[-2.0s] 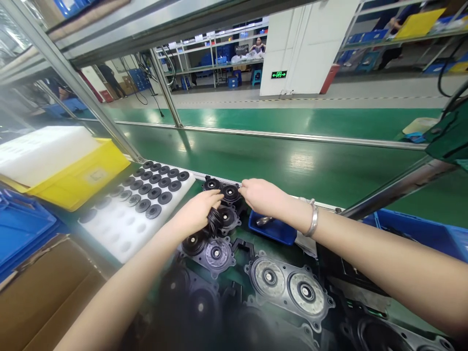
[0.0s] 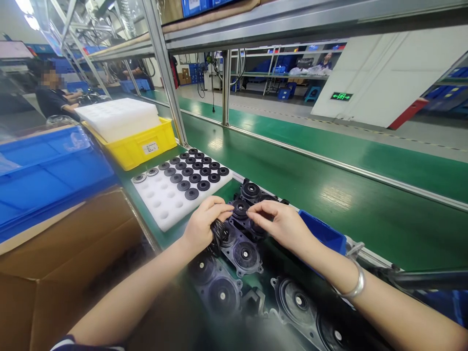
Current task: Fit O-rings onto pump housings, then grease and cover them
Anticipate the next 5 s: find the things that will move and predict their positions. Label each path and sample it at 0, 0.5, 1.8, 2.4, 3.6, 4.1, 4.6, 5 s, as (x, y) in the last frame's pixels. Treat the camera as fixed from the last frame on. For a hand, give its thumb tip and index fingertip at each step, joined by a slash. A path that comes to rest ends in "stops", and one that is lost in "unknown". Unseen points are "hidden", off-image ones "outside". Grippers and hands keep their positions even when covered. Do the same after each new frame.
left hand: (227, 213)/(233, 209) (224, 212)/(231, 206) (227, 223)/(236, 214) (224, 224)/(235, 213) (225, 224)/(238, 216) (219, 226)/(240, 218) (225, 227)/(242, 217) (220, 227)/(240, 217)
right hand: (250, 213)/(248, 217) (247, 199)/(243, 203) (249, 199)/(245, 202) (247, 199)/(244, 201) (254, 205)/(254, 211) (255, 212)/(256, 217) stops

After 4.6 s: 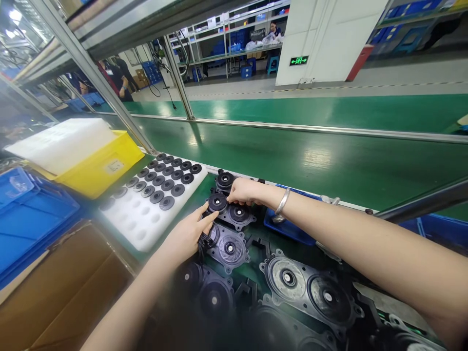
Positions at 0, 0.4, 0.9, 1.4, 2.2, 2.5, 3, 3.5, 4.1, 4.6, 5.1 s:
bunch of black O-rings: (204, 243) (203, 243) (204, 243) (204, 243) (200, 235) (209, 237) (193, 244) (200, 256) (204, 253) (197, 253) (206, 242)
black rubber O-ring: hidden hidden hidden hidden hidden (217, 221) (219, 217) (225, 223) (227, 220) (231, 217) (233, 212)
left hand: (204, 228)/(219, 212) (200, 229)/(218, 213) (193, 230)/(218, 213) (195, 228)/(218, 213) (202, 211)/(209, 210) (210, 221)/(218, 208) (195, 218)/(207, 207) (221, 219)/(224, 226) (226, 223)/(225, 223) (225, 226)/(220, 228) (220, 216)/(221, 220)
right hand: (229, 201)/(234, 205) (231, 201)/(236, 205) (234, 200)/(228, 201) (236, 208)/(230, 209) (209, 228)/(212, 227) (211, 232)/(225, 228) (227, 216)/(238, 218) (224, 231)/(234, 233) (225, 231)/(233, 234) (229, 215)/(228, 203) (232, 199)/(242, 204)

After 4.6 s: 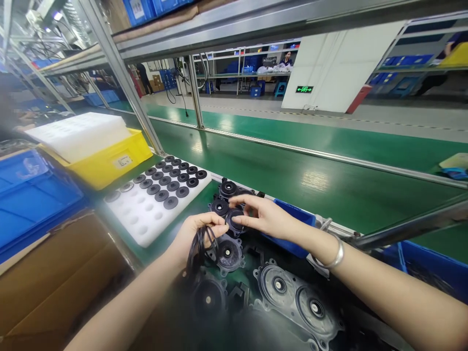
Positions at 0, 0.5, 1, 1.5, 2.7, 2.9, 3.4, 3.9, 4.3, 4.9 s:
bunch of black O-rings: (201, 249) (208, 241) (218, 255) (220, 258) (221, 259) (222, 259) (222, 259) (210, 256) (189, 279) (161, 284)
left hand: (230, 227)/(223, 229) (224, 219)/(223, 223) (229, 236)/(234, 228) (231, 240)/(233, 229) (230, 242)/(237, 231) (230, 243)/(237, 231) (230, 242)/(239, 232) (213, 238)/(221, 225) (192, 257)/(203, 238) (184, 247)/(193, 250)
right hand: (234, 218)/(233, 208) (237, 205)/(244, 211) (236, 209)/(239, 212) (240, 208)/(239, 209) (257, 219)/(256, 224) (258, 227)/(257, 231) (256, 227)/(257, 229) (217, 258)/(218, 255) (186, 270)/(201, 266) (198, 261)/(207, 265)

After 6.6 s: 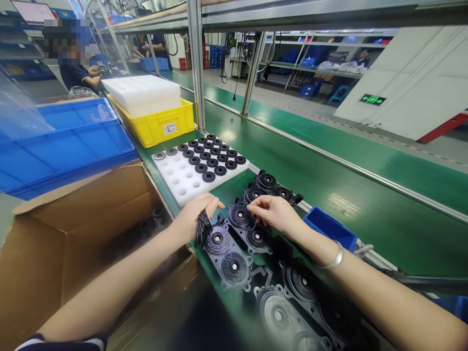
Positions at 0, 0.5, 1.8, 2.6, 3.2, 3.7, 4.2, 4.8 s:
bunch of black O-rings: (203, 228) (210, 237) (214, 254) (215, 252) (215, 252) hidden hidden hidden
left hand: (219, 200)/(225, 211) (223, 211)/(230, 210) (222, 234)/(233, 223) (216, 237)/(234, 223) stops
right hand: (249, 207)/(251, 213) (244, 205)/(246, 211) (250, 208)/(249, 211) (251, 206)/(250, 213) (253, 209)/(253, 217) (256, 212)/(257, 221) (256, 217)/(260, 227) (258, 216)/(247, 212)

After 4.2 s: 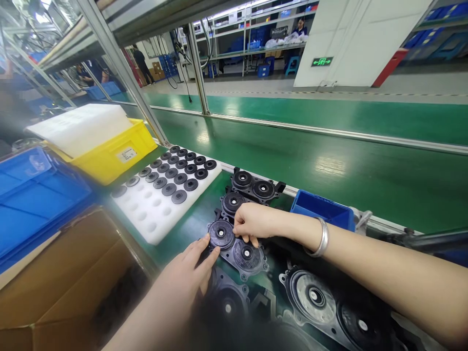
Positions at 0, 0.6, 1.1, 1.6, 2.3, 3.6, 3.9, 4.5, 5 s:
bunch of black O-rings: hidden hidden (200, 300) (209, 302) outside (198, 346) (190, 317) (218, 332) (216, 335)
black rubber O-ring: hidden hidden hidden (214, 286) (229, 299) (229, 279) (236, 270) (243, 259) (245, 259)
left hand: (196, 275)/(218, 250) (194, 276)/(218, 249) (196, 275)/(218, 251) (210, 275)/(219, 252) (198, 291)/(218, 264) (234, 309)/(232, 310) (221, 279)/(224, 282) (235, 298)/(242, 277) (233, 295)/(239, 272)
right hand: (238, 231)/(244, 242) (239, 229)/(227, 228) (245, 254)/(235, 256) (210, 314)/(220, 315) (247, 304)/(255, 303) (230, 272)/(221, 258) (244, 262)/(250, 258) (251, 239)/(247, 242) (251, 243)/(247, 248)

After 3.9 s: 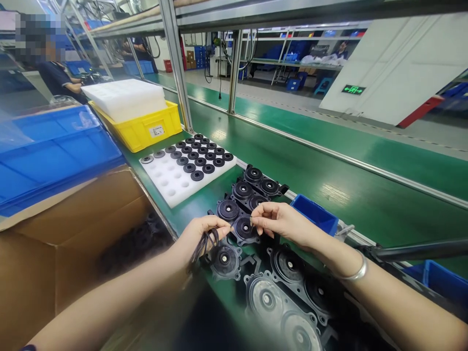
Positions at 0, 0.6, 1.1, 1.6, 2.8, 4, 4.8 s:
bunch of black O-rings: (205, 246) (219, 264) (217, 266) (217, 266) (216, 269) (213, 281) (210, 319)
left hand: (233, 227)/(231, 234) (236, 246)/(242, 238) (234, 245)/(239, 236) (235, 246)/(240, 234) (231, 250)/(240, 239) (221, 261)/(236, 253) (225, 287)/(229, 284)
right hand: (250, 221)/(252, 224) (252, 218)/(249, 219) (252, 220)/(249, 222) (255, 218)/(249, 219) (264, 233)/(265, 241) (264, 238)/(258, 240) (266, 244)/(260, 240)

